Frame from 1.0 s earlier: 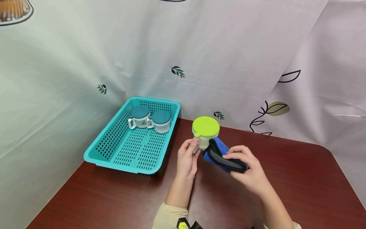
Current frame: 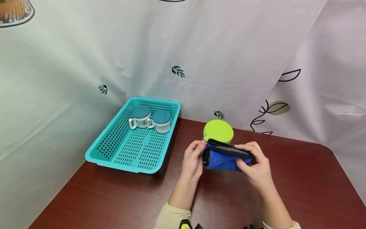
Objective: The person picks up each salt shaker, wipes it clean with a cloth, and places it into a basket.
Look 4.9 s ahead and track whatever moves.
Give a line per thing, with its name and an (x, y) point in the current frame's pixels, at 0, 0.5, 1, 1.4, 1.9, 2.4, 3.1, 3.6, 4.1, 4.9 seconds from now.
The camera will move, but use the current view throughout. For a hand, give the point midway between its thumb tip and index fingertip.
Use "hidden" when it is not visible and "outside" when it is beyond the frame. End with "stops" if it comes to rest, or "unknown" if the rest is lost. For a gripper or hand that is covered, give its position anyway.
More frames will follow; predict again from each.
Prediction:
salt shaker with green lid: (218, 135) (216, 137) (217, 140) (220, 143) (226, 150) (227, 149) (221, 154) (224, 153) (225, 153) (228, 155)
blue and grey cloth: (226, 156) (239, 156) (246, 156) (251, 157) (245, 136) (253, 137) (230, 144) (238, 141) (247, 139) (249, 140)
left hand: (202, 144) (199, 145) (198, 147) (200, 147) (210, 151) (209, 150) (209, 152) stops
right hand: (237, 154) (249, 150) (256, 150) (265, 149) (255, 144) (261, 143) (240, 153) (244, 152) (255, 148) (257, 148)

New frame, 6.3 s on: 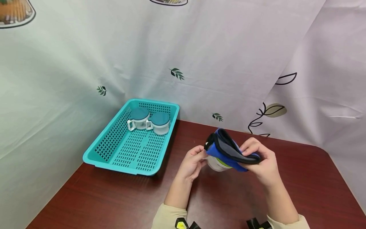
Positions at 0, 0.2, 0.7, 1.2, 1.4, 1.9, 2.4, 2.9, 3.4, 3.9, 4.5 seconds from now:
salt shaker with green lid: (218, 161) (217, 155) (225, 158) (214, 147) (221, 151) (212, 146) (223, 158) (217, 150) (215, 157) (221, 154) (215, 150)
blue and grey cloth: (230, 150) (238, 151) (236, 141) (241, 145) (241, 140) (232, 149) (232, 142) (242, 144) (224, 149) (238, 139) (236, 146)
left hand: (205, 154) (203, 152) (209, 156) (200, 149) (204, 152) (198, 148) (208, 154) (200, 151) (202, 151) (203, 152) (200, 150)
right hand: (241, 159) (250, 158) (245, 151) (251, 153) (249, 149) (243, 157) (239, 153) (250, 152) (234, 156) (246, 148) (245, 155)

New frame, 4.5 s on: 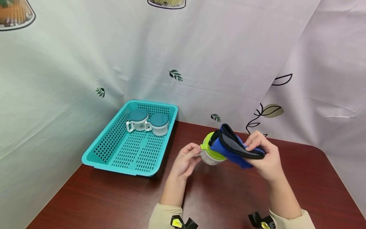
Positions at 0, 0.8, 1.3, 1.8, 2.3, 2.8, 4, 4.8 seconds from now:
salt shaker with green lid: (213, 149) (213, 149) (219, 159) (221, 155) (214, 152) (220, 159) (175, 113) (145, 123)
blue and grey cloth: (234, 146) (234, 144) (227, 146) (236, 140) (232, 148) (226, 145) (278, 146) (275, 149)
left hand: (199, 150) (199, 150) (204, 153) (203, 153) (200, 151) (207, 154) (147, 111) (127, 117)
right hand: (243, 154) (242, 153) (236, 154) (243, 148) (242, 156) (236, 154) (289, 154) (288, 155)

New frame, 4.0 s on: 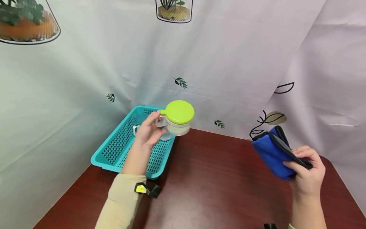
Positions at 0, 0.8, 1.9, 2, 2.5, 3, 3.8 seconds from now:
salt shaker with green lid: (179, 118) (151, 127) (154, 144) (154, 144) (157, 145) (159, 147) (159, 147)
blue and grey cloth: (278, 153) (275, 155) (273, 155) (273, 155) (274, 156) (268, 151) hidden
left hand: (153, 116) (134, 120) (144, 134) (144, 134) (139, 136) (134, 130) unknown
right hand: (288, 161) (287, 162) (285, 162) (285, 162) (286, 163) (277, 154) unknown

